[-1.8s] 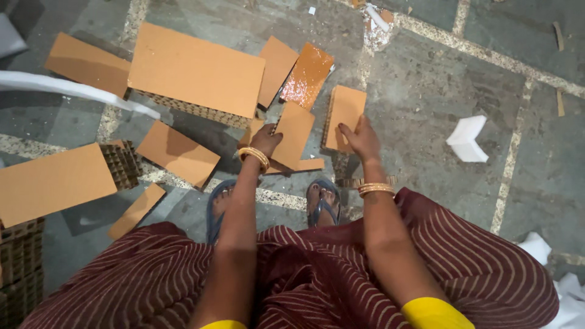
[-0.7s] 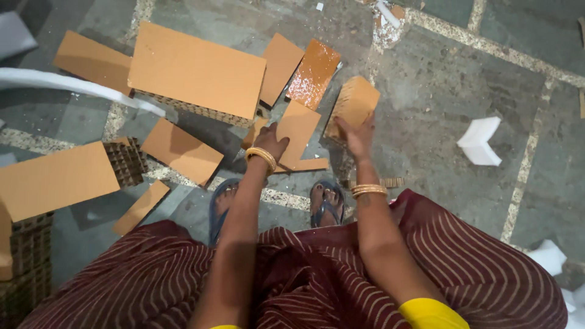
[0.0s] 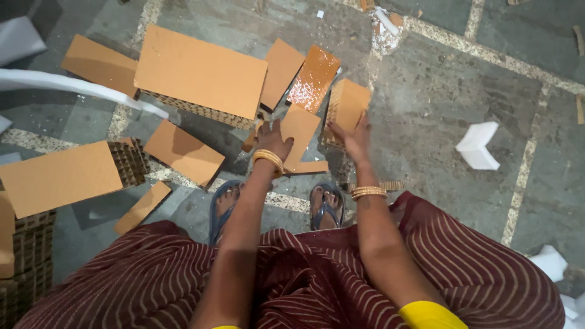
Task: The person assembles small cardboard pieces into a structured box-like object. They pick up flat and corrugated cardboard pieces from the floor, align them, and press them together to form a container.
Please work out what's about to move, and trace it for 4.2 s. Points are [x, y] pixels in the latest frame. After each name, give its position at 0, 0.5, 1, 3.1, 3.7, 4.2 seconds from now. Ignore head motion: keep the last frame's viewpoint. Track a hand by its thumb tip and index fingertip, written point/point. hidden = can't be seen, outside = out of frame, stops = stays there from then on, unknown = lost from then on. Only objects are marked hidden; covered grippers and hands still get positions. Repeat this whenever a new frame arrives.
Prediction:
plain honeycomb cardboard block: [347, 110] [345, 104] [354, 131] stops
left hand: [291, 141]/[276, 120] [374, 165]/[368, 161] outside unknown
right hand: [329, 124]/[360, 108] [337, 141]/[343, 121] [358, 138]/[374, 132] [367, 160]/[381, 146] stops

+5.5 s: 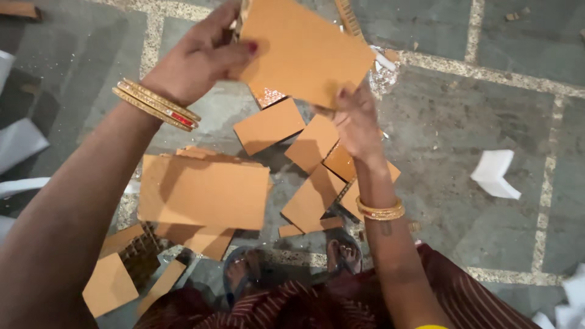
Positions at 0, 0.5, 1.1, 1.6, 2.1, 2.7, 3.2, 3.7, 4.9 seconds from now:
plain honeycomb cardboard piece: [313, 198] [313, 198] [323, 190] [310, 202] [307, 206] [302, 172] [331, 155] [323, 155] [323, 155]
plain honeycomb cardboard piece: [303, 50] [341, 72] [267, 76] [326, 121] [380, 134] [382, 181] [356, 185] [344, 165] [367, 172]
left hand: [254, 51]/[260, 21] [369, 199]/[363, 186] [325, 215]/[316, 174] [302, 226]/[310, 185] [309, 229]/[297, 188] [287, 174]/[290, 161] [322, 162]/[337, 154] [330, 165]/[331, 146] [316, 159]/[326, 148]
right hand: [341, 99]/[345, 70] [355, 93]/[363, 69] [290, 88]/[272, 74] [347, 124]/[335, 107] [398, 138]/[398, 131] [420, 145]/[414, 132] [385, 140]/[383, 127] [350, 146]/[365, 131] [392, 150]/[373, 140]

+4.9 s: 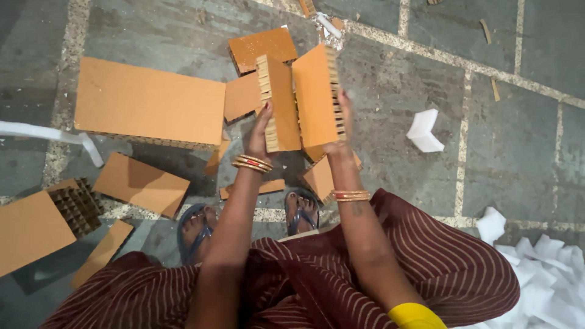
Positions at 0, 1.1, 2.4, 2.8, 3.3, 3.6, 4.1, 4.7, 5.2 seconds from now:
plain honeycomb cardboard piece: [277, 103] [274, 95] [289, 104] [289, 98] [311, 124] [303, 128] [291, 109] stops
glossy glue-coated cardboard piece: hidden [323, 131] [341, 124] [348, 154] [343, 135] [325, 125] [313, 111] stops
plain honeycomb cardboard piece: [318, 101] [230, 171] stops
left hand: [270, 105]/[280, 99] [279, 103]/[263, 83] [292, 110]/[278, 95] [288, 107]/[291, 93] [302, 122]/[307, 128] [305, 117]/[320, 114] [293, 109]/[307, 103] [297, 112]/[300, 98] [302, 113]/[295, 93]
right hand: [339, 92]/[322, 85] [314, 134]/[333, 124] [327, 134]/[352, 106] [364, 149]/[346, 108] [358, 81]/[352, 82] [368, 74]/[371, 68] [312, 110]/[321, 90] [312, 106]/[315, 96] [318, 108]/[314, 96]

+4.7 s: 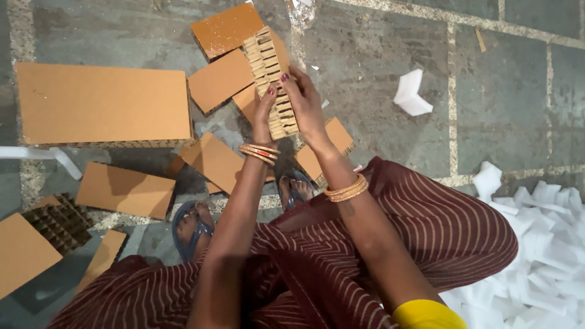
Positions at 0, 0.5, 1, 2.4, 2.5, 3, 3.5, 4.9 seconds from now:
plain honeycomb cardboard piece: [265, 86] [268, 86] [269, 89] [267, 95] [263, 95] [276, 98] [277, 100] [252, 98]
glossy glue-coated cardboard piece: [279, 82] [283, 82] [283, 85] [281, 91] [278, 92] [291, 94] [293, 97] [269, 96]
left hand: [272, 89]/[274, 74] [278, 90]/[269, 70] [278, 89]/[275, 76] [270, 87]/[265, 74] [267, 85]/[262, 70] [282, 89]/[265, 65] [283, 92]/[266, 66] [245, 80]/[262, 74]
right hand: [287, 81]/[289, 70] [293, 82]/[288, 71] [292, 82]/[287, 73] [286, 93]/[285, 72] [284, 94]/[283, 70] [296, 84]/[293, 56] [298, 84]/[293, 59] [291, 75]/[282, 64]

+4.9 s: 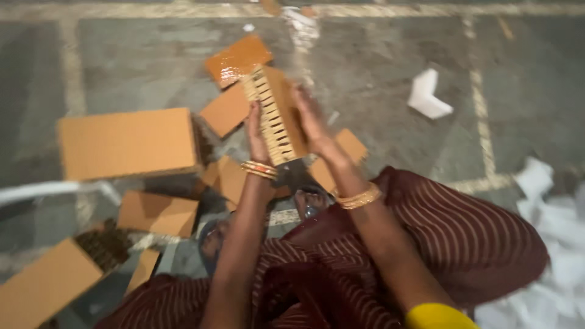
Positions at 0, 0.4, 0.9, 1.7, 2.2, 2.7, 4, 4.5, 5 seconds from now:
plain honeycomb cardboard piece: [263, 117] [246, 116] [266, 103] [274, 92] [271, 88] [284, 99] [283, 47] [177, 14] outside
glossy glue-coated cardboard piece: [279, 113] [263, 106] [268, 99] [276, 104] [253, 103] [273, 98] [307, 42] [215, 40] outside
left hand: [254, 101]/[271, 94] [230, 106]/[245, 91] [262, 112]/[252, 92] [271, 124]/[261, 100] [241, 111]/[253, 102] [251, 109]/[269, 102] [298, 72]/[267, 39] [193, 53]/outside outside
right hand: [296, 92]/[290, 82] [288, 101]/[277, 104] [288, 108]/[290, 85] [293, 117]/[296, 79] [261, 116]/[280, 67] [288, 97]/[298, 73] [340, 46]/[324, 35] [323, 29]/[300, 26] [318, 40]/[299, 35]

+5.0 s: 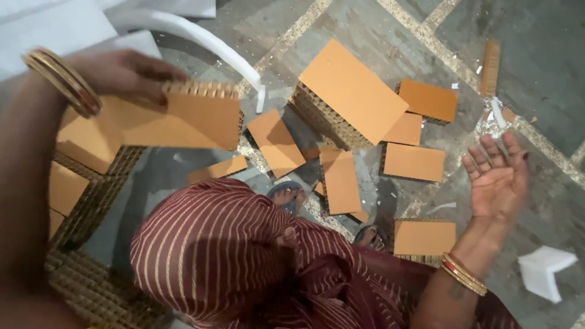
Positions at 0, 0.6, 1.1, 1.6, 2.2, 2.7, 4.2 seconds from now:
plain honeycomb cardboard piece: [174, 102] [192, 118] [203, 125] stops
glossy glue-coated cardboard piece: [174, 121] [192, 117] [204, 123] stops
plain honeycomb cardboard piece: [413, 162] [413, 162] [413, 162] [413, 162] [419, 161] [422, 170] [389, 154]
left hand: [174, 99]/[188, 74] [180, 102]/[190, 86] [283, 108]/[294, 81] [383, 232]/[386, 221] [379, 177]/[379, 165] [385, 166]/[377, 156] [359, 160]/[368, 162]
right hand: [523, 155]/[505, 137] [494, 159]/[478, 145] [461, 164]/[459, 156] [434, 183]/[436, 177] [413, 176]/[422, 155] [402, 200]/[418, 175] [402, 113]/[397, 85]

